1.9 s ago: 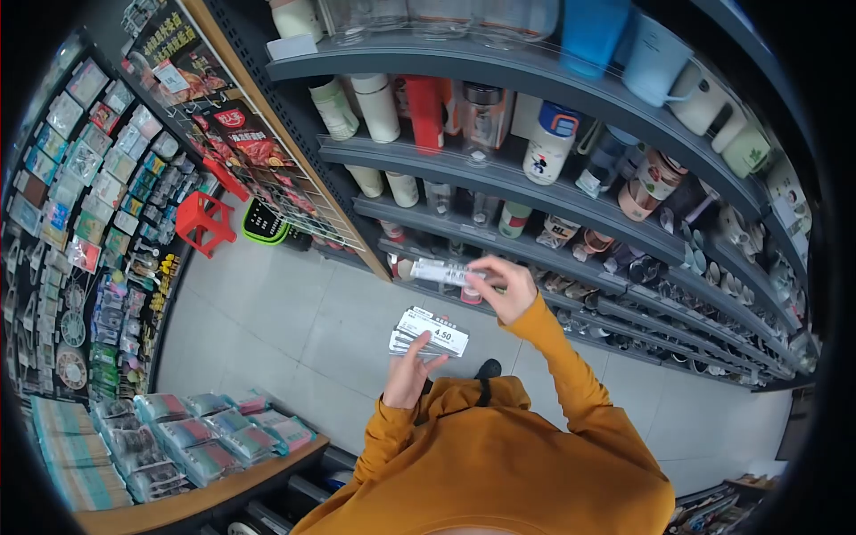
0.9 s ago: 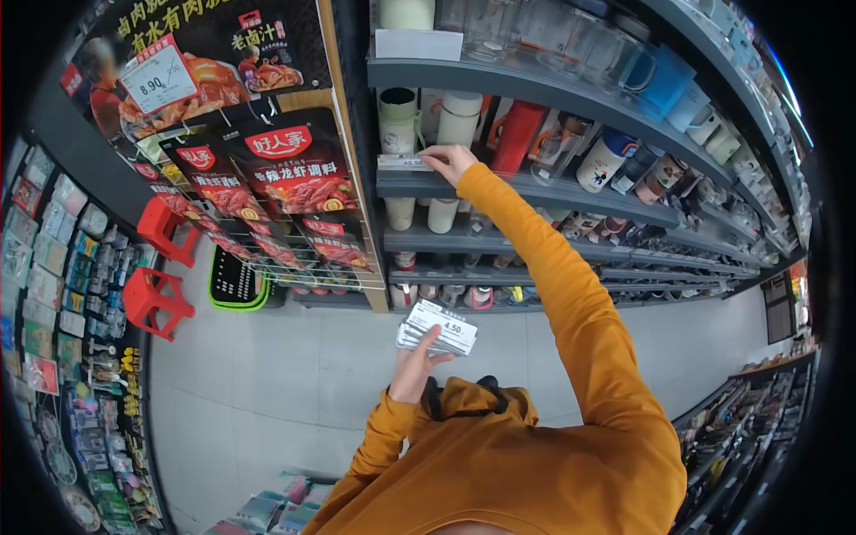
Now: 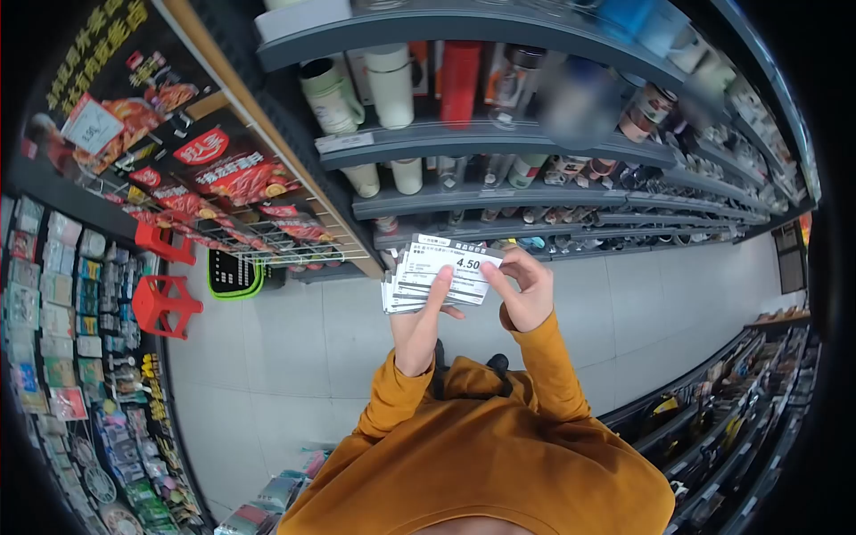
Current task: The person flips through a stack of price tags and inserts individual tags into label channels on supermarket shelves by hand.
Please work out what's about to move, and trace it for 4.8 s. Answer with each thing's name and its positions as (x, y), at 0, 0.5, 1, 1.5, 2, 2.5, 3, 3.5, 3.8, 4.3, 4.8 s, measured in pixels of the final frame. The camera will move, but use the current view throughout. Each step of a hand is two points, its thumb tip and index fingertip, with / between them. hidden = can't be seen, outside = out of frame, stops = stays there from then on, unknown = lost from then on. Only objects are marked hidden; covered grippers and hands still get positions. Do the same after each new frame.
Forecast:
stack of price tags: (431, 282) (608, 315) (656, 317) (660, 238) (651, 189) (650, 184) (670, 202) (703, 285) (706, 318) (676, 330) (673, 314)
4.50 price tag: (452, 258) (614, 286) (673, 271) (711, 121) (677, 47) (668, 60) stops
6.50 price tag: hidden (635, 318) (679, 317) (680, 236) (669, 183) (669, 177) (693, 193) (727, 269) (732, 303) (704, 313) (698, 301)
26.50 price tag: hidden hidden hidden hidden hidden hidden hidden hidden (710, 315) (680, 327) (676, 316)
left hand: (443, 273)/(444, 259) (618, 310)/(610, 293) (667, 314)/(657, 293) (669, 234)/(658, 214) (655, 189)/(647, 170) (657, 182)/(644, 163) (678, 200)/(667, 180) (709, 279)/(705, 264) (712, 313)/(708, 297) (684, 324)/(675, 308) (680, 309)/(674, 302)
right hand: (484, 271)/(491, 273) (639, 297)/(634, 297) (691, 283)/(691, 264) (731, 143)/(730, 136) (701, 57)/(695, 51) (696, 70)/(686, 62) (697, 201)/(693, 187) (726, 269)/(721, 266) (729, 300)/(724, 295) (702, 313)/(697, 297) (689, 315)/(687, 305)

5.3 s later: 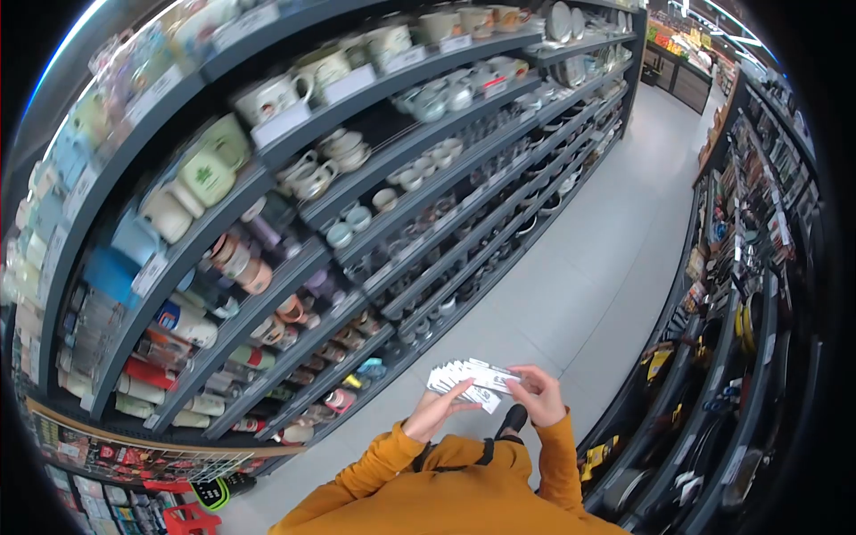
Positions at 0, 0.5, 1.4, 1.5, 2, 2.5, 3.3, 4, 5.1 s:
stack of price tags: (461, 385) (583, 314) (491, 222) (493, 225) (545, 218) (547, 202) (534, 159) (541, 142) (546, 138)
6.50 price tag: (492, 376) (590, 306) (488, 182) (485, 164) (461, 143) (454, 153) (460, 157) stops
26.50 price tag: (466, 397) (592, 318) (499, 219) (500, 221) (548, 214) (548, 199) (532, 153) (537, 138) (552, 130)
left hand: (470, 382)/(477, 371) (590, 307)/(590, 303) (492, 218)/(485, 213) (495, 222)/(486, 217) (545, 214)/(534, 216) (547, 198)/(536, 201) (532, 151)/(515, 156) (539, 138)/(531, 138) (549, 133)/(539, 134)
right hand: (510, 384)/(509, 371) (612, 304)/(607, 295) (505, 173)/(503, 169) (502, 154)/(501, 151) (474, 132)/(471, 131) (470, 139)/(464, 139) (533, 137)/(531, 147) (547, 135)/(552, 140) (568, 128)/(570, 131)

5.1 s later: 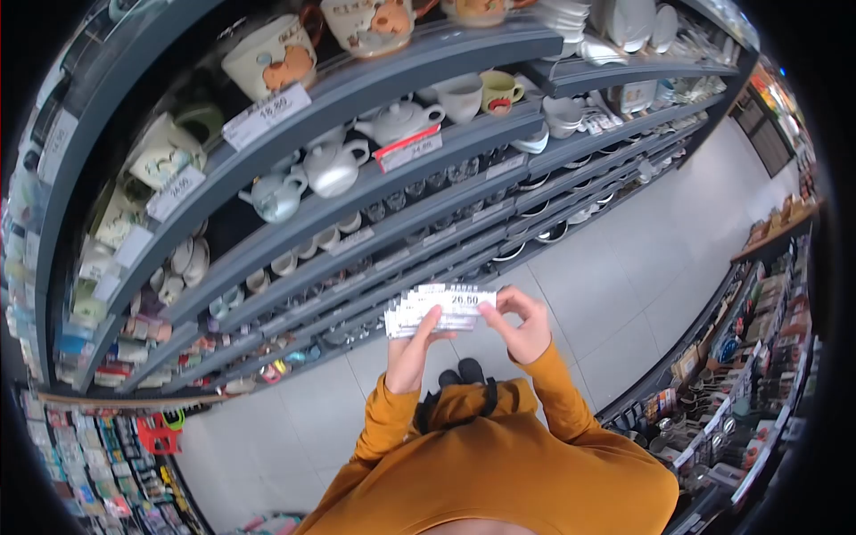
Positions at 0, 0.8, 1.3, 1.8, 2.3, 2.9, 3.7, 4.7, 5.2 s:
stack of price tags: (431, 313) (610, 355) (700, 333) (722, 250) (714, 204) (752, 178) (738, 126) (743, 135) (749, 122)
26.50 price tag: (452, 300) (634, 343) (713, 328) (731, 249) (721, 199) (757, 174) (738, 113) (712, 98) (715, 99)
5.00 price tag: hidden hidden hidden (726, 258) (716, 208) (754, 181) (740, 127) (742, 133) (748, 118)
left hand: (434, 312)/(433, 289) (617, 355)/(614, 339) (708, 329)/(704, 322) (728, 247)/(724, 245) (716, 199)/(713, 199) (754, 176)/(752, 176) (739, 124)/(737, 124) (743, 132)/(737, 131) (750, 119)/(744, 117)
right hand: (482, 309)/(488, 311) (648, 355)/(647, 336) (718, 342)/(719, 327) (735, 262)/(735, 252) (728, 207)/(726, 199) (761, 179)/(759, 175) (743, 120)/(741, 117) (713, 100)/(711, 97) (749, 119)/(748, 121)

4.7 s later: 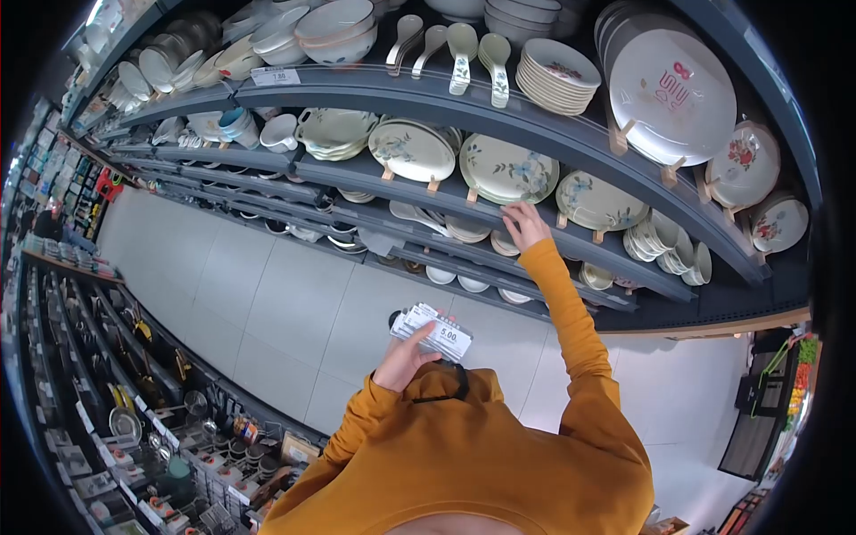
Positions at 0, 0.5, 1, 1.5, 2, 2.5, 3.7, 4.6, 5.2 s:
stack of price tags: (431, 333) (457, 326) (470, 342) (420, 342) (336, 351) (423, 365) (633, 418) (645, 413) (653, 411)
5.00 price tag: (439, 329) (471, 314) (482, 335) (435, 331) (347, 338) (443, 356) (688, 287) (686, 293) (686, 293)
11.80 price tag: hidden hidden hidden hidden hidden hidden (653, 423) (667, 415) (681, 409)
left hand: (432, 327)/(440, 312) (465, 324)/(464, 299) (480, 343)/(479, 313) (427, 345)/(435, 318) (337, 350)/(345, 334) (432, 364)/(440, 347) (637, 418)/(636, 403) (652, 412)/(648, 394) (660, 410)/(656, 397)
right hand: (509, 219)/(507, 210) (515, 333)/(505, 335) (509, 354)/(514, 350) (466, 340)/(465, 337) (355, 351)/(355, 329) (455, 374)/(456, 357) (699, 290)/(698, 287) (702, 331)/(699, 324) (676, 403)/(676, 402)

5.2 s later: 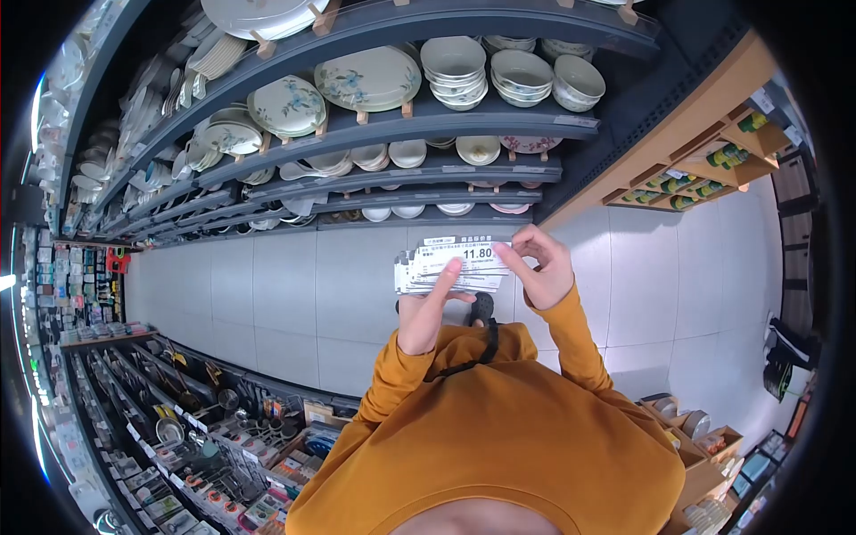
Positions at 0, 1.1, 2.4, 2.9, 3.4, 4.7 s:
stack of price tags: (448, 270) (285, 346) (387, 258) (396, 246) (390, 227) (310, 264)
11.80 price tag: (463, 254) (315, 323) (469, 113) (469, 119) stops
5.90 price tag: hidden (293, 346) (395, 250) (404, 237) (404, 203) (318, 235)
left hand: (453, 266)/(455, 250) (284, 343)/(292, 331) (384, 255)/(390, 240) (391, 239)/(397, 226) (390, 212)/(397, 204) (304, 256)/(312, 241)
right hand: (499, 252)/(508, 253) (299, 339)/(302, 324) (471, 109)/(471, 105) (482, 109)/(483, 108) (450, 178)/(439, 186) (340, 226)/(346, 224)

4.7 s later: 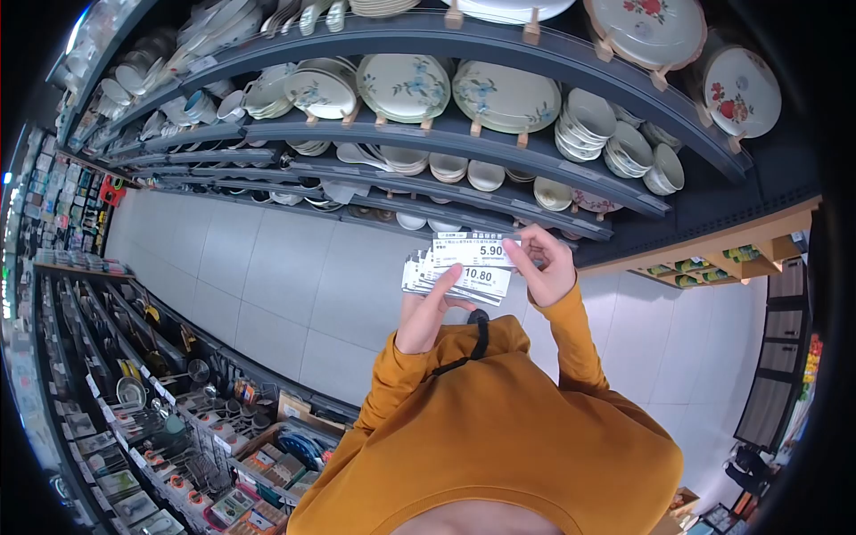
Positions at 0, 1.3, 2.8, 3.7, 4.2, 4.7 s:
stack of price tags: (455, 278) (190, 282) (139, 272) (137, 207) (132, 204) (130, 211)
5.90 price tag: (475, 250) (182, 261) (118, 199) (136, 89) (142, 97) (140, 98)
left hand: (455, 268)/(459, 253) (183, 274)/(189, 267) (134, 272)/(141, 262) (133, 208)/(141, 199) (128, 204)/(137, 196) (125, 211)/(134, 203)
right hand: (507, 249)/(510, 248) (185, 257)/(181, 247) (120, 197)/(119, 191) (138, 91)/(139, 86) stops

